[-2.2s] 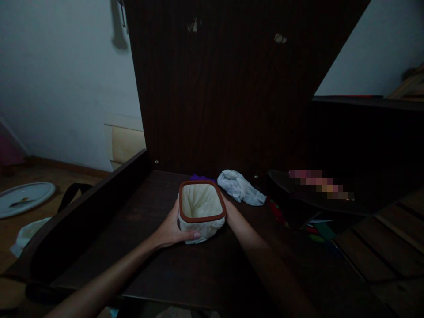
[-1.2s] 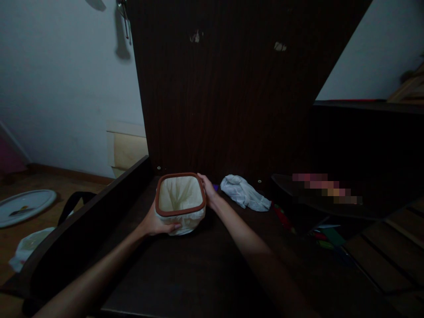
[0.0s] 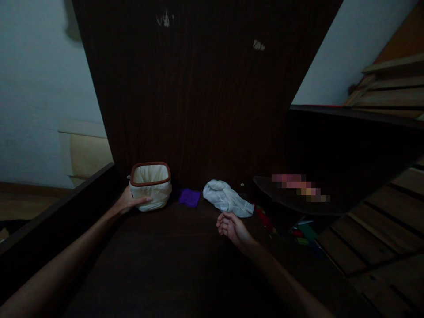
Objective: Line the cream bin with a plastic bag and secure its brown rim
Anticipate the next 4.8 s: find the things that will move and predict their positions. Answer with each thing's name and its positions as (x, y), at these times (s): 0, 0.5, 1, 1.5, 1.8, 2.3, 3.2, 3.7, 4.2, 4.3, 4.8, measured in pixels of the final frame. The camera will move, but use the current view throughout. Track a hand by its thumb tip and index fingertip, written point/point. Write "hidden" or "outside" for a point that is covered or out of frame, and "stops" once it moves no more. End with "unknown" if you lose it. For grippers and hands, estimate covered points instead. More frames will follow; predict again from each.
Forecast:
left hand: (153, 196)/(149, 180) (145, 203)/(118, 165) (182, 242)/(190, 224) (187, 268)/(195, 236) (182, 267)/(191, 235) stops
right hand: (221, 211)/(220, 219) (226, 215)/(226, 219) (208, 242)/(205, 223) (199, 258)/(194, 235) stops

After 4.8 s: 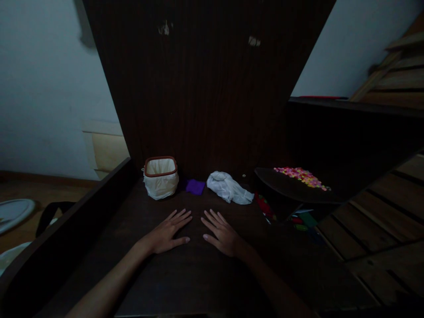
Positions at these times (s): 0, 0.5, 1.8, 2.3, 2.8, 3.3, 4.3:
cream plastic bin: (161, 178) (161, 178) (161, 178) (161, 178) (161, 178) (162, 179) (205, 226)
brown bin rim: (160, 167) (160, 167) (160, 167) (160, 167) (160, 167) (161, 167) (206, 215)
white plastic bag: (161, 181) (161, 181) (161, 181) (161, 181) (161, 181) (163, 183) (204, 230)
left hand: (190, 241)/(195, 217) (189, 241)/(194, 217) (189, 241)/(195, 217) (189, 242)/(195, 219) (170, 191)/(172, 176) (161, 179)/(162, 178) (206, 247)/(207, 245)

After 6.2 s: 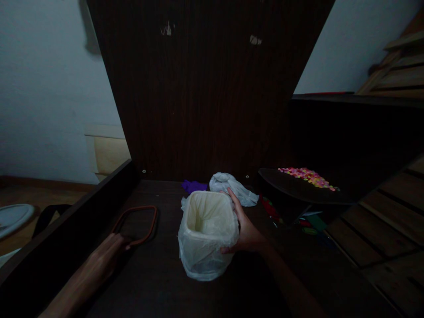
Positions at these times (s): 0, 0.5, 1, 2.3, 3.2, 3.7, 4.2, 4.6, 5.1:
white plastic bag: (207, 235) (209, 235) (210, 235) (217, 224) (171, 223) (190, 227) (175, 230) (202, 226) (187, 242)
left hand: (123, 245)/(129, 245) (127, 244)/(133, 244) (129, 247)/(135, 230) (186, 253)/(173, 215) (160, 222)/(161, 230) (182, 234)/(169, 202) unknown
right hand: (221, 257)/(230, 187) (228, 246)/(233, 186) (244, 262)/(240, 196) (253, 206)/(241, 190) (160, 235)/(163, 192) unknown

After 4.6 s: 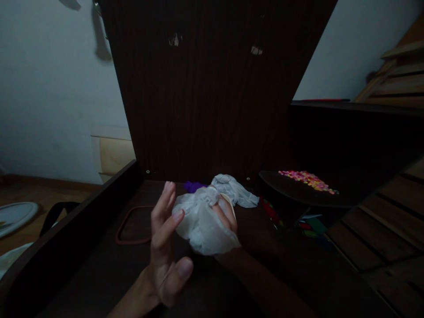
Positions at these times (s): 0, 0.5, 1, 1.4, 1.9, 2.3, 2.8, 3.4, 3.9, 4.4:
white plastic bag: (205, 222) (193, 233) (206, 234) (209, 231) (201, 244) (195, 254) (179, 219) (176, 179) (172, 181) (168, 182)
left hand: (192, 251)/(184, 212) (194, 245)/(204, 231) (207, 257)/(217, 214) (207, 242)/(205, 220) (195, 255)/(212, 239) (193, 258)/(204, 241) (172, 216)/(185, 203) (179, 180)/(178, 181) (172, 185)/(172, 181) (166, 190)/(168, 187)
right hand: (196, 210)/(190, 199) (214, 213)/(191, 199) (217, 198)/(187, 206) (216, 198)/(201, 218) unknown

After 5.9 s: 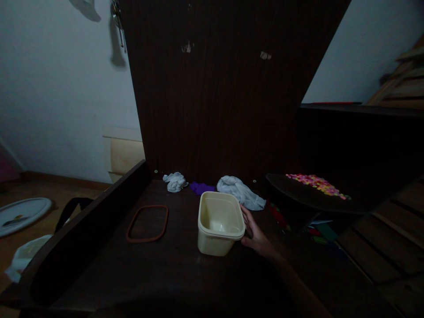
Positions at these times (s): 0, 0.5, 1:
right hand: (243, 241)/(237, 204) (250, 225)/(240, 194) (251, 237)/(241, 196)

